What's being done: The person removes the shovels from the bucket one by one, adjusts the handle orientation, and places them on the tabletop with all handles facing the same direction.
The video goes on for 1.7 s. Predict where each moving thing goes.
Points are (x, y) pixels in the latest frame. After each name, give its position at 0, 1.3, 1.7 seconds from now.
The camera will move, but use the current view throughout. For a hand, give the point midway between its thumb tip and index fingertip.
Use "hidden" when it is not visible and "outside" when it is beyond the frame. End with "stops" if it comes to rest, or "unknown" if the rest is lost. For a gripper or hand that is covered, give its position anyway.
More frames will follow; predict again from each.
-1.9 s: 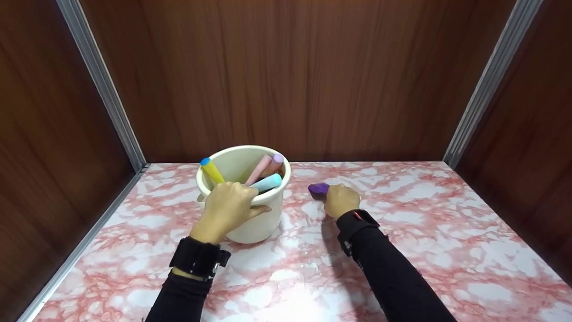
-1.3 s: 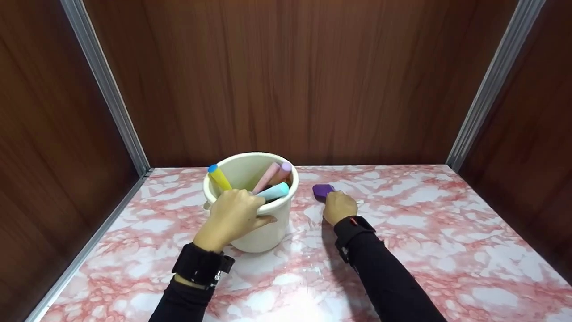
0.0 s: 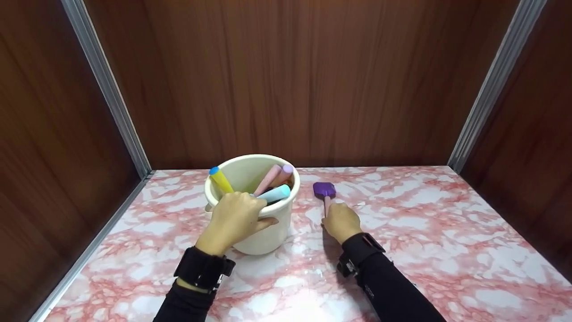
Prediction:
right hand: (330, 206) (333, 197) (325, 158)

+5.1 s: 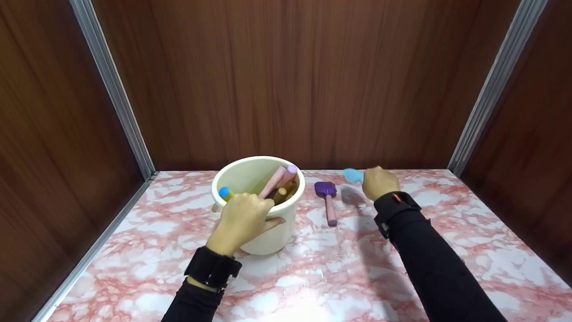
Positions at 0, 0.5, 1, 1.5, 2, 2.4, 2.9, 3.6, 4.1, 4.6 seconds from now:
light blue shovel: (359, 176) (355, 198) (352, 197) (353, 196) (353, 196) (353, 201) stops
right hand: (374, 179) (369, 198) (364, 201) (363, 203) (356, 210) (364, 218) (363, 219) (365, 216) (365, 187) (318, 169)

